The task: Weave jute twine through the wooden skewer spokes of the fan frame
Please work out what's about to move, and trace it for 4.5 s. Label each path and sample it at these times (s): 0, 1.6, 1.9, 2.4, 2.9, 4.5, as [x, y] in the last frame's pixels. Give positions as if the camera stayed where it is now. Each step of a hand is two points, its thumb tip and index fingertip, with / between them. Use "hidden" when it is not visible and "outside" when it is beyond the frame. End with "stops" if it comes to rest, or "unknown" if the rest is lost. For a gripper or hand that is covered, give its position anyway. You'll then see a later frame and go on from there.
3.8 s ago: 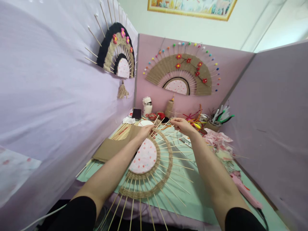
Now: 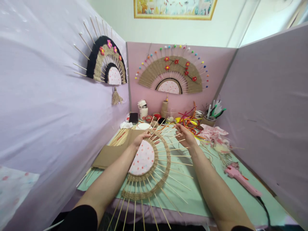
jute twine strand: [176, 126] [168, 139] [167, 141] [170, 139] [179, 129] [169, 148]
left hand: [151, 136]/[156, 128] [142, 130]/[151, 126] stops
right hand: [181, 126]/[178, 125] [168, 141]/[167, 143] [168, 142]/[167, 144] [171, 141]/[170, 142] [180, 128]/[179, 131] [171, 153]/[172, 155]

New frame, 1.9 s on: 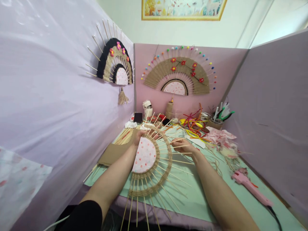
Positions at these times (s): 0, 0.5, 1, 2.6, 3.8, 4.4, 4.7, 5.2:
semicircular skewer fan frame: [153, 159] [153, 159] hidden [154, 159] [154, 151] [154, 150] [152, 150] [152, 149]
jute twine strand: [171, 142] [174, 140] [184, 130] [174, 149] [175, 136] [173, 138] [176, 137] [182, 134]
right hand: [173, 143]/[171, 145] [176, 142]/[175, 143] [186, 130]/[184, 132] [176, 154]/[176, 157] [178, 140]/[173, 136] [176, 142]/[171, 140] [179, 142]/[175, 140] [184, 134]/[182, 135]

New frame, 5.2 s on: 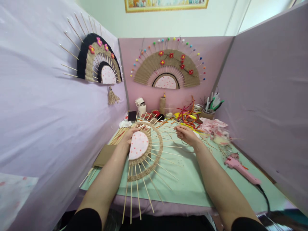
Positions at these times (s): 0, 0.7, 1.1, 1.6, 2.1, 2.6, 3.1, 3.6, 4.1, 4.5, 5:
semicircular skewer fan frame: [147, 146] [150, 143] [153, 142] [152, 141] [152, 142] [152, 142] [152, 142] [150, 137] [151, 138] [154, 141] [157, 136]
jute twine strand: [175, 128] [172, 128] [170, 132] [169, 130] [173, 129] [180, 125] [181, 124] [173, 131] [168, 131] [170, 133] [173, 131]
left hand: [141, 130]/[146, 126] [141, 128]/[145, 124] [142, 128]/[146, 125] [140, 127]/[142, 122] [141, 128]/[144, 124] [141, 128]/[144, 125] [141, 128]/[144, 126] [139, 127]/[142, 123] [140, 128]/[143, 124] [142, 129]/[146, 127] [148, 130]/[151, 130]
right hand: [177, 128]/[175, 129] [174, 130]/[171, 128] [170, 136]/[166, 135] [172, 133]/[167, 131] [175, 130]/[172, 130] [181, 123]/[181, 128] [182, 124]/[183, 127] [173, 132]/[174, 135] [170, 135]/[166, 132] [170, 132]/[162, 133] [172, 132]/[166, 130]

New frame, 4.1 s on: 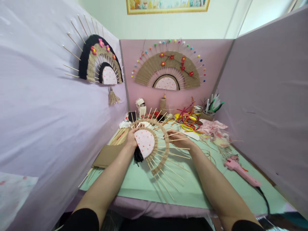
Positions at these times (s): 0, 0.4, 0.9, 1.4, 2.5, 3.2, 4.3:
semicircular skewer fan frame: [152, 139] [154, 142] [158, 137] [155, 132] [151, 129] [150, 127] [147, 125]
jute twine strand: [168, 132] [171, 134] [173, 132] [173, 128] [183, 125] [178, 127] [173, 130]
left hand: [140, 128]/[143, 125] [143, 130]/[146, 127] [148, 131]/[151, 131] [149, 134]/[152, 131] [145, 129]/[148, 128] [143, 128]/[146, 126] [143, 127]/[145, 125]
right hand: [170, 136]/[166, 133] [170, 133]/[162, 134] [172, 133]/[166, 131] [176, 130]/[172, 128] [185, 123]/[185, 126] [180, 127]/[177, 127] [176, 132]/[173, 130]

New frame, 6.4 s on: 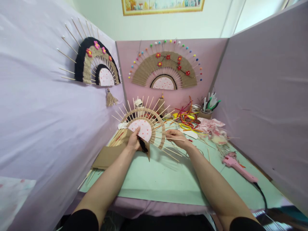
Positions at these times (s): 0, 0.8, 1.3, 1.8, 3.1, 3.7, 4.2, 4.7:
jute twine strand: [167, 133] [167, 129] [171, 126] [174, 128] [188, 123] [180, 125] [173, 134] [172, 139]
left hand: [140, 127]/[142, 125] [141, 128]/[144, 127] [148, 134]/[149, 133] [146, 133]/[147, 131] [147, 132]/[147, 130] [144, 130]/[145, 127] [144, 130]/[145, 128] [145, 132]/[146, 130]
right hand: [166, 135]/[164, 134] [168, 133]/[165, 127] [171, 130]/[167, 125] [175, 129]/[172, 127] [188, 120]/[189, 122] [180, 125]/[177, 123] [173, 135]/[170, 132] [175, 135]/[167, 127]

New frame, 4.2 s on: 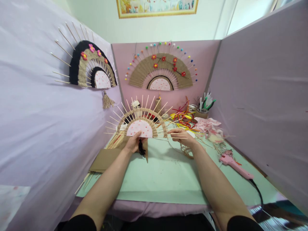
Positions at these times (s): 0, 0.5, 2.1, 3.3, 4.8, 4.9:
semicircular skewer fan frame: [141, 121] [142, 123] [150, 116] [142, 117] stops
jute twine strand: [170, 135] [170, 140] [168, 140] [166, 139] [167, 146] [168, 145]
left hand: [141, 132]/[142, 129] [142, 133]/[144, 131] [159, 126]/[166, 124] [151, 126]/[162, 125] stops
right hand: [171, 135]/[167, 133] [172, 135]/[164, 128] [168, 138]/[162, 130] [167, 140]/[166, 145] [166, 151]/[166, 156] [167, 150]/[167, 155]

